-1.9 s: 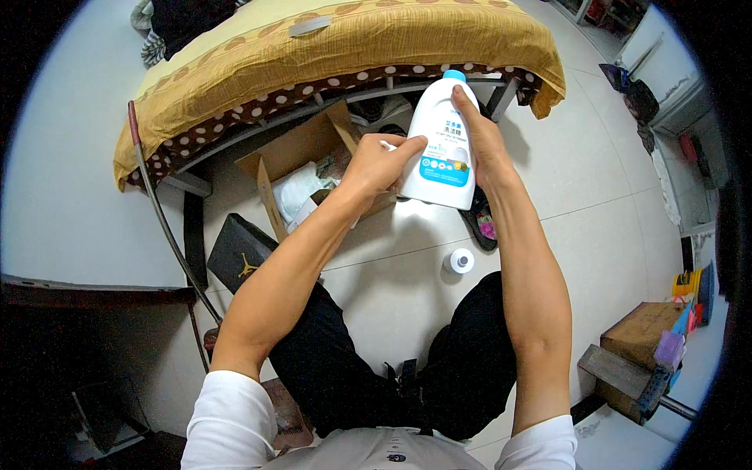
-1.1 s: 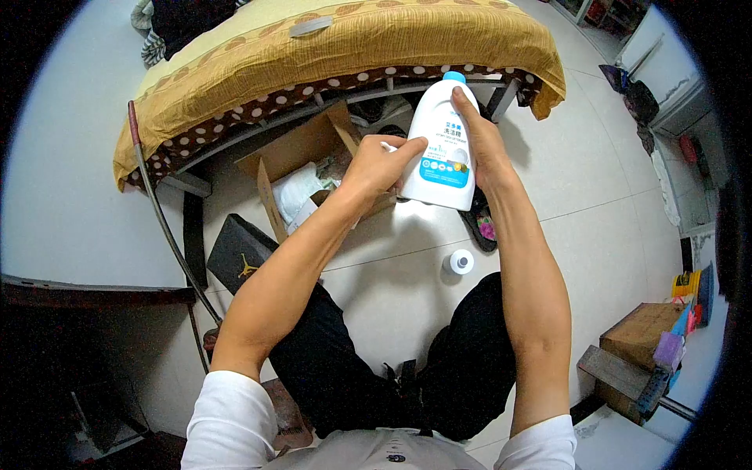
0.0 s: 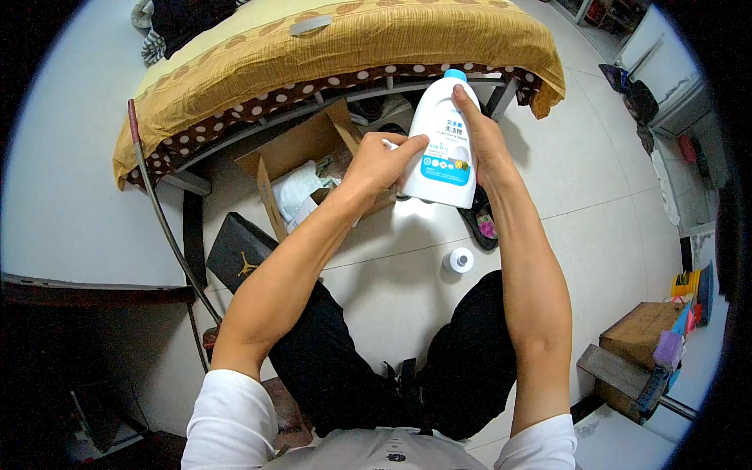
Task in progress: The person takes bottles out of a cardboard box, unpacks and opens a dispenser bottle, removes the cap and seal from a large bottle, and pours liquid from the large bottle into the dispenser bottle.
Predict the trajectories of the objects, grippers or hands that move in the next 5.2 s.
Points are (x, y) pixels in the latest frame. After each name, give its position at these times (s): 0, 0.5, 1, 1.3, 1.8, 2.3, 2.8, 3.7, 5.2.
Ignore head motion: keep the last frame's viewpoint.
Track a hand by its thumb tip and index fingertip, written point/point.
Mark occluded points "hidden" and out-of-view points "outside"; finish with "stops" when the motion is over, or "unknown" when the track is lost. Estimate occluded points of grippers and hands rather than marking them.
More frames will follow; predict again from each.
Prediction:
large white detergent bottle: (442, 142) (442, 142) (442, 142) (441, 142) (442, 141) (442, 140) (443, 140) (516, 180) (480, 219)
blue bottle cap: (455, 74) (455, 75) (454, 74) (454, 74) (453, 74) (454, 73) (453, 73) (560, 126) (501, 223)
white pump head with tube: (389, 144) (389, 143) (390, 143) (389, 143) (390, 143) (390, 143) (390, 143) (398, 147) (485, 224)
right hand: (456, 91)/(443, 118) (456, 90)/(444, 117) (457, 89)/(444, 116) (455, 90)/(443, 117) (454, 92)/(444, 117) (455, 90)/(443, 115) (453, 92)/(445, 118) (521, 166)/(536, 152) (491, 223)/(508, 232)

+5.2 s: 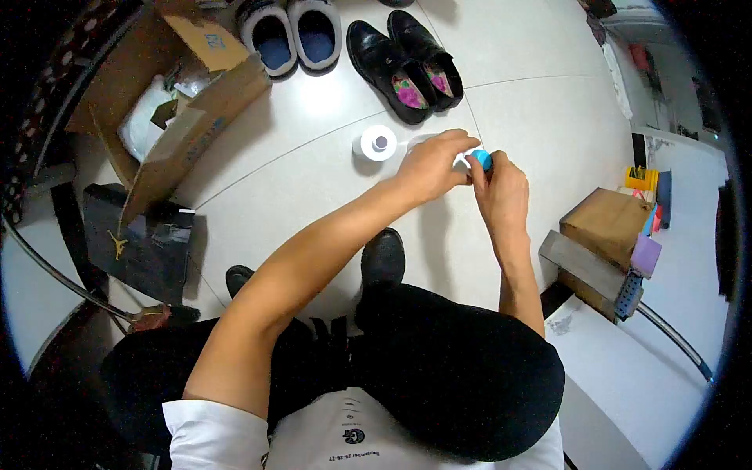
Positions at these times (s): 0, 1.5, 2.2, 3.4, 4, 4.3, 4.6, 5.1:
large white detergent bottle: (456, 155) (457, 162) (458, 161) (463, 162) (468, 165) (464, 164) (455, 159) (443, 160)
blue bottle cap: (481, 160) (482, 164) (482, 165) (491, 161) (471, 191) stops
black leather shoe with pink insole: (388, 73) (388, 73) (389, 64) (398, 62) stops
black leather shoe with pink insole: (427, 60) (427, 60) (419, 40) (434, 54) stops
right hand: (470, 161)/(489, 170) (480, 174)/(486, 150) (422, 66)/(430, 67) (486, 170)/(497, 147) (467, 191)/(476, 185) (485, 176)/(497, 161) (476, 170)/(487, 156) (486, 166)/(489, 157)

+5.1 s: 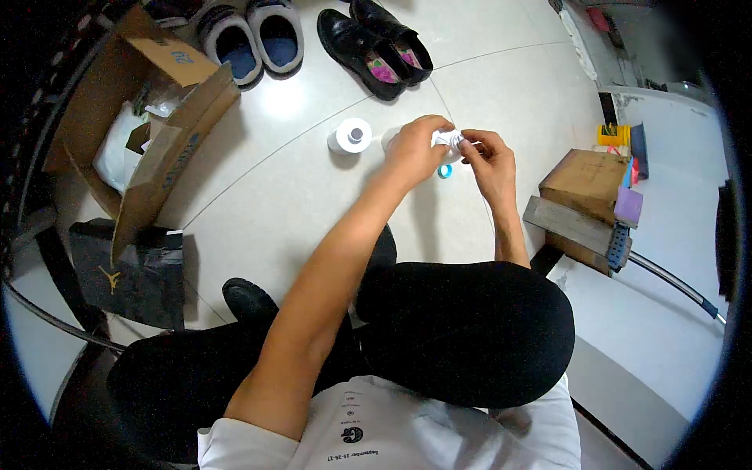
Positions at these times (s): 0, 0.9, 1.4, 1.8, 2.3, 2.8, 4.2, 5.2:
large white detergent bottle: (421, 143) (421, 142) (429, 145) (427, 145) (426, 143) (424, 144) (445, 143) (426, 131)
white pump head with tube: (437, 139) hidden hidden hidden hidden hidden (446, 136) (426, 122)
foil bottle seal: (456, 141) (459, 140) (460, 143) (461, 142) (461, 143) (460, 141) (460, 139) (444, 124)
left hand: (446, 148)/(449, 128) (457, 146)/(458, 134) (459, 149)/(462, 133) (458, 149)/(462, 133) (457, 148)/(461, 133) (457, 149)/(460, 133) (456, 145)/(460, 123) (435, 130)/(439, 114)
right hand: (462, 143)/(464, 135) (466, 139)/(466, 135) (469, 149)/(467, 144) (469, 144)/(472, 138) (472, 140)/(470, 131) (471, 143)/(473, 138) (467, 149)/(464, 130) (452, 133)/(452, 126)

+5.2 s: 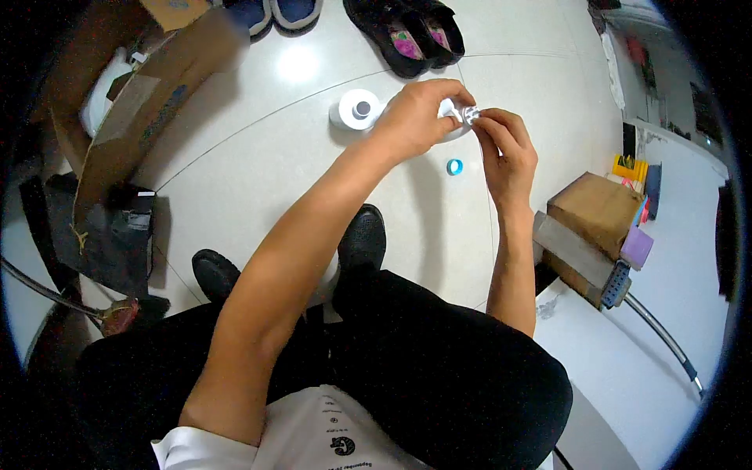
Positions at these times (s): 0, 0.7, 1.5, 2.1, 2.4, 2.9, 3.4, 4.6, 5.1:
foil bottle seal: (470, 115) (470, 116) (474, 115) (472, 116) (472, 116) (472, 116) (473, 114) (476, 136) (454, 134)
right hand: (477, 128)/(478, 120) (480, 120)/(484, 115) (484, 110)/(482, 106) (460, 169)/(459, 167) (446, 169)/(447, 165) (494, 131)/(491, 125) (479, 120)/(480, 111) (484, 129)/(482, 125) (461, 124)/(458, 123)

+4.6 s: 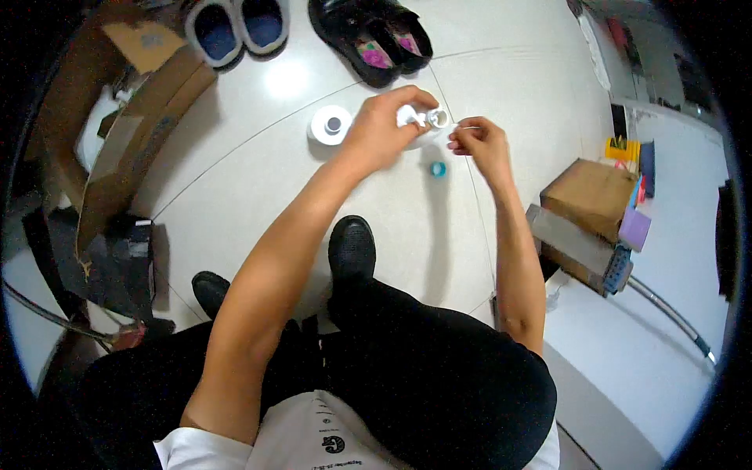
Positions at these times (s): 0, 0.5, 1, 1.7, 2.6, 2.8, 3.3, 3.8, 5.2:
white pump head with tube: (408, 116) (408, 117) (407, 118) (408, 118) (410, 106) (405, 112) (404, 116) (402, 114) (291, 109)
foil bottle seal: (451, 136) (432, 137) hidden hidden hidden hidden hidden hidden hidden
left hand: (427, 127)/(433, 107) (432, 131)/(438, 109) (425, 129)/(436, 108) (419, 128)/(432, 105) (431, 115)/(431, 98) (423, 120)/(425, 106) (419, 123)/(424, 106) (423, 119)/(423, 103) (281, 77)/(292, 71)
right hand: (458, 129)/(457, 124) (437, 127)/(435, 126) (438, 124)/(448, 123) (432, 121)/(437, 121) (443, 115)/(449, 120) (465, 112)/(467, 109) (451, 121)/(447, 113) (452, 97)/(450, 94) (447, 141)/(448, 131)

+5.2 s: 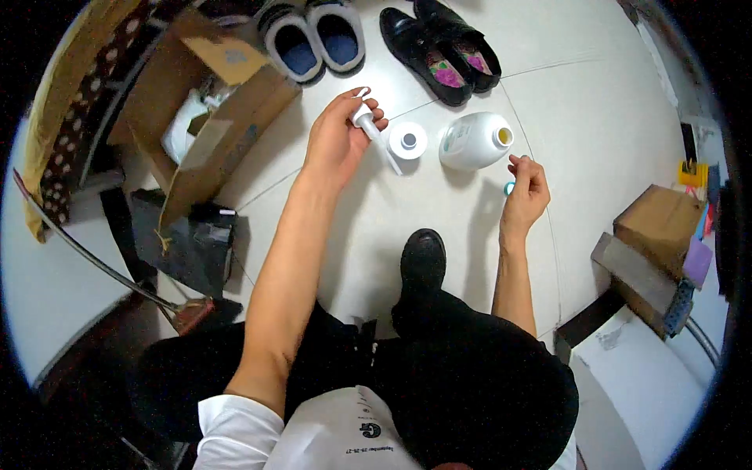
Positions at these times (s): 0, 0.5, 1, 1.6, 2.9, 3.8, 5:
large white detergent bottle: (475, 141) (472, 142) (473, 137) (470, 140) (472, 173) (474, 172) (459, 160)
white pump head with tube: (368, 125) (371, 145) (385, 153) (370, 152) (436, 184) (435, 202) (432, 211)
left hand: (357, 96)/(367, 90) (393, 154)/(385, 129) (409, 167)/(398, 118) (387, 153)/(389, 134) (456, 193)/(449, 152) (460, 191)/(450, 169) (461, 200)/(455, 170)
right hand: (515, 160)/(517, 151) (444, 149)/(505, 129) (452, 167)/(491, 111) (471, 181)/(492, 106) (456, 193)/(477, 152) (448, 185)/(474, 153) (440, 174)/(457, 141)

